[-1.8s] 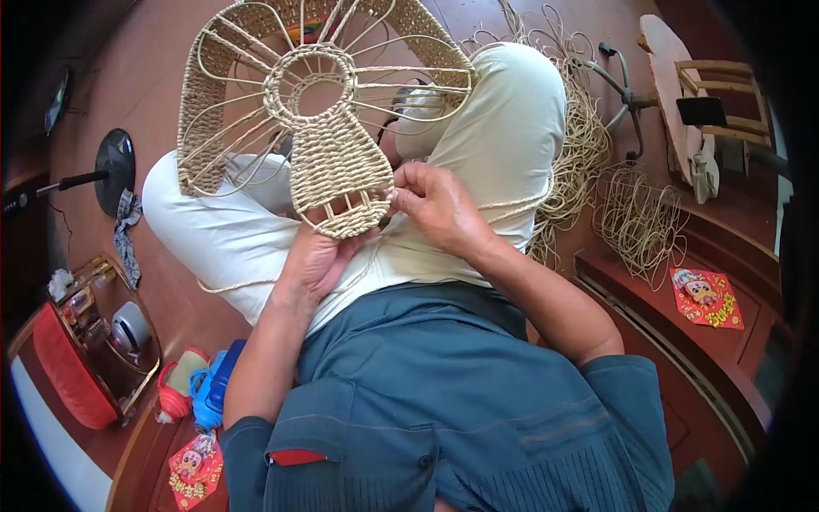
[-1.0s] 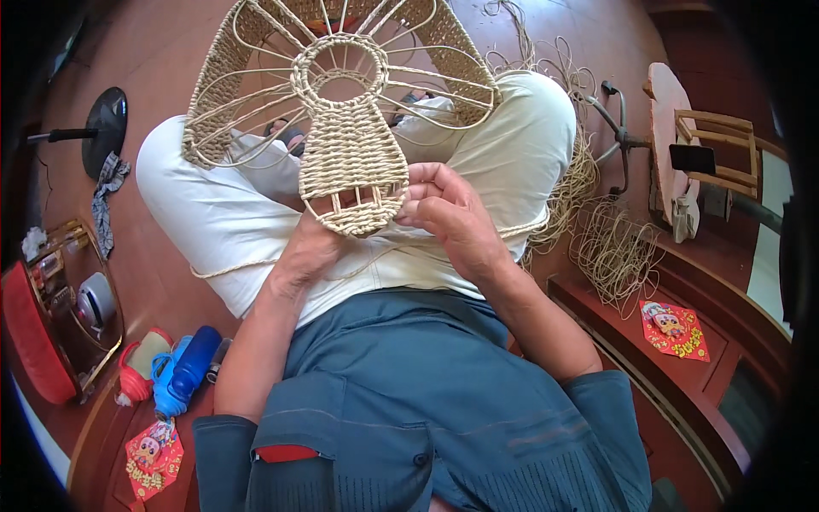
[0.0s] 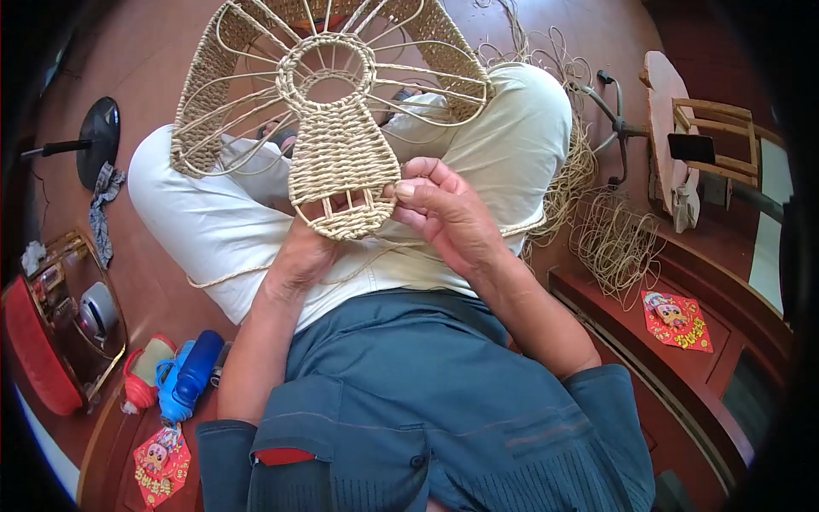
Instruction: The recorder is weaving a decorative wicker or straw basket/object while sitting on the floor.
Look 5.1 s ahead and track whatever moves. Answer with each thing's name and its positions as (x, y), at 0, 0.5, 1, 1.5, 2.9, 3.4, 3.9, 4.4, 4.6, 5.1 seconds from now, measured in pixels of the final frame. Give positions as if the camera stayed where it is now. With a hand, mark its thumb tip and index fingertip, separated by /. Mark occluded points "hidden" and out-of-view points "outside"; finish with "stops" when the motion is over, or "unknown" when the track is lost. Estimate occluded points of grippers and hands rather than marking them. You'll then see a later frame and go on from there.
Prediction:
woven straw basket frame: (330, 102) (330, 102) (330, 101) (330, 101) (333, 79) (331, 81) (330, 95) (329, 95) (329, 91) (329, 98)
long straw weaving cord: (389, 205) (392, 205) (390, 203) (388, 202) (382, 206) (385, 212) (344, 204) (332, 180) (457, 146) (448, 134)
left hand: (359, 206)/(370, 174) (357, 205)/(368, 175) (357, 206)/(365, 172) (353, 207)/(361, 172) (381, 208)/(375, 194) (377, 228)/(383, 196) (281, 232)/(286, 221) (270, 159)/(276, 141) (344, 166)/(372, 149) (265, 206)/(270, 196)
right hand: (405, 189)/(409, 169) (405, 182)/(410, 173) (391, 190)/(400, 200) (394, 188)/(394, 189) (390, 197)/(388, 174) (402, 201)/(402, 172) (385, 213)/(386, 199) (361, 204)/(359, 170) (361, 195)/(367, 162) (357, 188)/(365, 154)

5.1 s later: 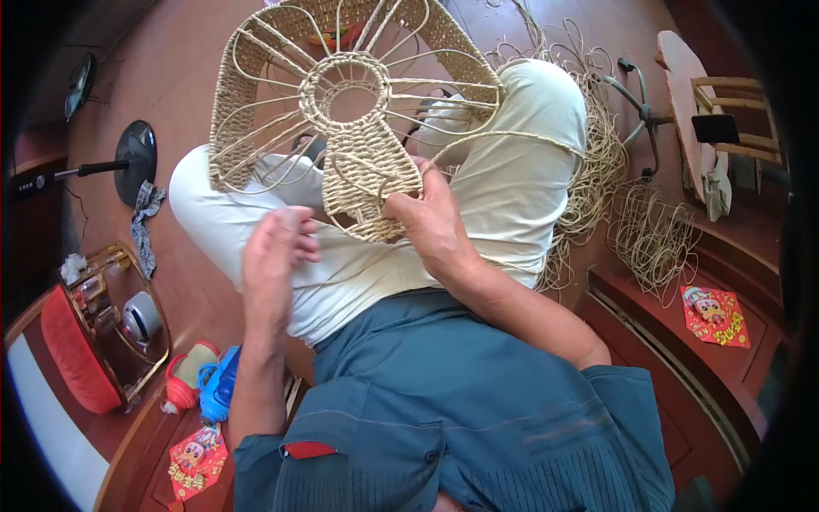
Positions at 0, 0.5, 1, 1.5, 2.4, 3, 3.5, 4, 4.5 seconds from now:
long straw weaving cord: (467, 137) (474, 141) (476, 137) (478, 130) (449, 209) (445, 203) (439, 214) (305, 216) (293, 213)
left hand: (298, 216)/(304, 206) (379, 205)/(381, 176) (375, 209)/(377, 180) (380, 213)/(388, 186) (332, 221)/(331, 194) (382, 210)/(364, 211) (381, 223)/(378, 213) (275, 228)/(272, 213) (248, 193)/(246, 175)
right hand: (384, 195)/(392, 162) (393, 206)/(397, 164) (388, 204)/(392, 167) (394, 212)/(394, 172) (401, 202)/(390, 177) (416, 203)/(416, 188) (417, 216)/(441, 214) (401, 228)/(388, 209) (365, 245)/(358, 226)

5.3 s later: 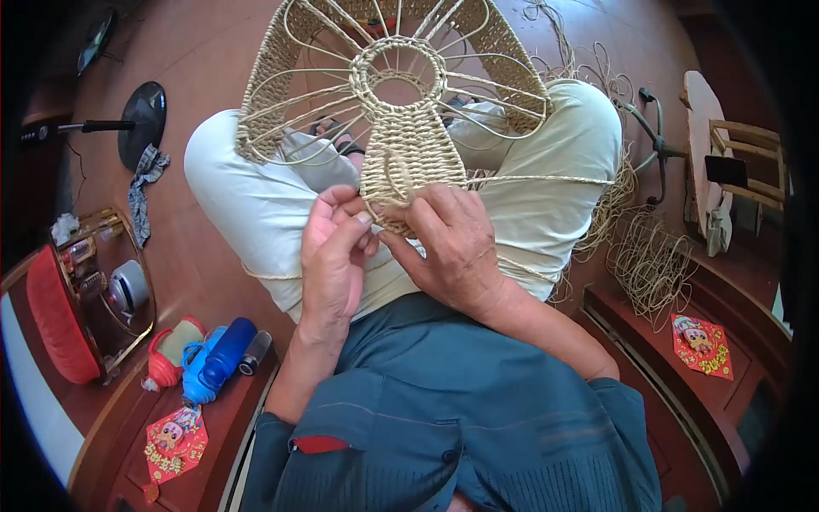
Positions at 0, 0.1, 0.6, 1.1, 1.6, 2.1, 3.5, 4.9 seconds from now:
long straw weaving cord: (518, 178) (519, 179) (255, 247) (320, 225) (270, 246) (301, 240) (260, 272) (277, 217)
left hand: (361, 213)/(353, 187) (353, 216)/(356, 193) (142, 271)/(151, 266) (256, 238)/(259, 212) (178, 235)/(180, 222) (245, 231)/(242, 205) (360, 249)/(356, 219) (363, 227)/(362, 179)

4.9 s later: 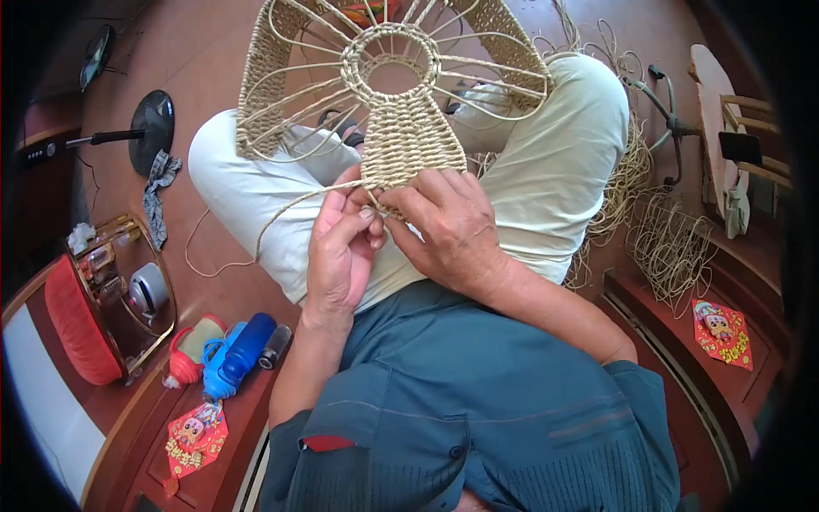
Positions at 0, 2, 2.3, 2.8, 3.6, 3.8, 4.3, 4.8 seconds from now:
long straw weaving cord: (282, 211) (232, 265) (274, 217) (271, 221) (278, 196) (278, 195) (298, 204) (299, 207)
left hand: (367, 216)/(365, 169) (97, 325)/(105, 322) (164, 261)/(166, 246) (192, 266)/(195, 259) (353, 232)/(356, 209) (369, 211)/(377, 187) (377, 222)/(389, 189) (377, 221)/(389, 189)
right hand: (398, 220)/(395, 201) (365, 211)/(377, 202) (380, 194)/(391, 188) (389, 184)/(403, 177) (400, 172)/(413, 167) (399, 169)/(411, 163) (443, 157)/(451, 137) (408, 191)/(396, 169)

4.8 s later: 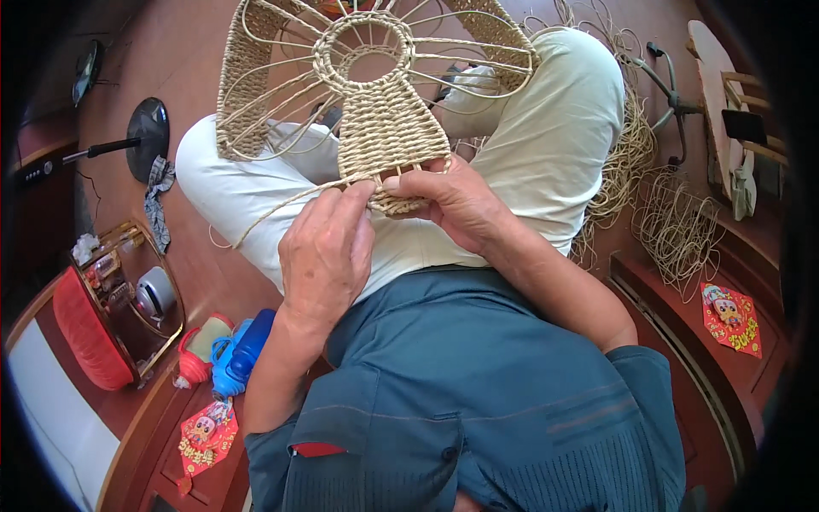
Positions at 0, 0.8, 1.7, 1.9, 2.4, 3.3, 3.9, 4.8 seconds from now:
woven straw basket frame: (371, 82) (371, 83) (371, 82) (370, 82) (364, 85) (365, 75) (365, 63) (365, 63)
long straw weaving cord: (282, 205) (363, 178) (282, 225) (291, 222) (387, 188) (298, 224) (282, 237) (284, 235)
left hand: (362, 214)/(371, 180) (355, 186)/(355, 178) (387, 188)/(382, 181) (392, 192)/(393, 175) (377, 199)/(362, 171) (399, 209)/(402, 177) (393, 208)/(407, 185) (406, 179)/(414, 166)
right hand: (391, 181)/(380, 159) (392, 185)/(384, 156) (413, 191)/(395, 143) (414, 192)/(396, 145) (410, 194)/(398, 144) (423, 176)/(404, 152) (410, 170)/(402, 150) (421, 176)/(413, 141)

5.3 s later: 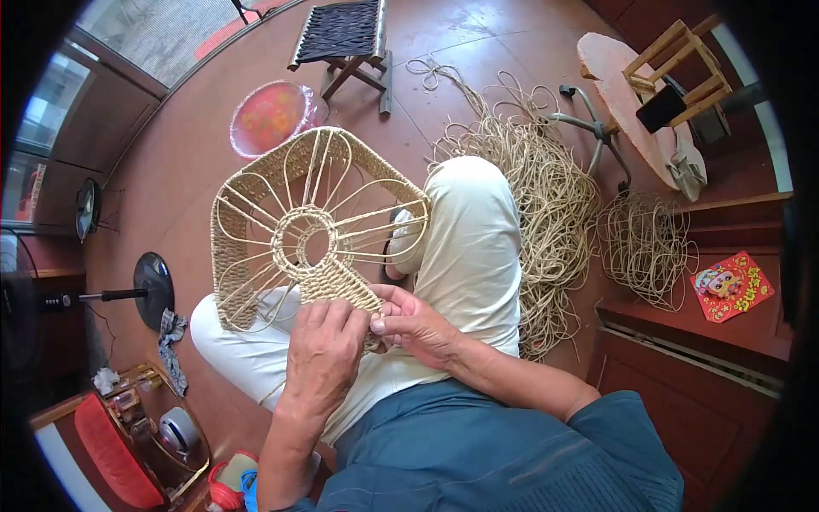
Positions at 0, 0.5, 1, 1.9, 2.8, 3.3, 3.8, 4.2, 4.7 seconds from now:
woven straw basket frame: (314, 241) (313, 241) (311, 245) (316, 257) (316, 257) (316, 257) (316, 257) (317, 258) (324, 253)
long straw weaving cord: (274, 393) (288, 372) (391, 305) (405, 297) (425, 299) (403, 294) (554, 222) (397, 309) (481, 292)
left hand: (362, 331)/(361, 328) (393, 329)/(389, 319) (342, 326)/(340, 317) (303, 362)/(286, 335) (293, 358)/(284, 341) (298, 361)/(290, 344) (300, 358)/(295, 344) (306, 334)/(335, 335) (358, 323)/(365, 305)
right hand: (375, 322)/(365, 290) (400, 337)/(394, 307) (406, 306)/(404, 302) (469, 268)/(455, 232) (535, 218)/(523, 200) (437, 274)/(435, 269) (726, 170)/(733, 175) (411, 315)/(396, 291) (401, 305)/(403, 305)

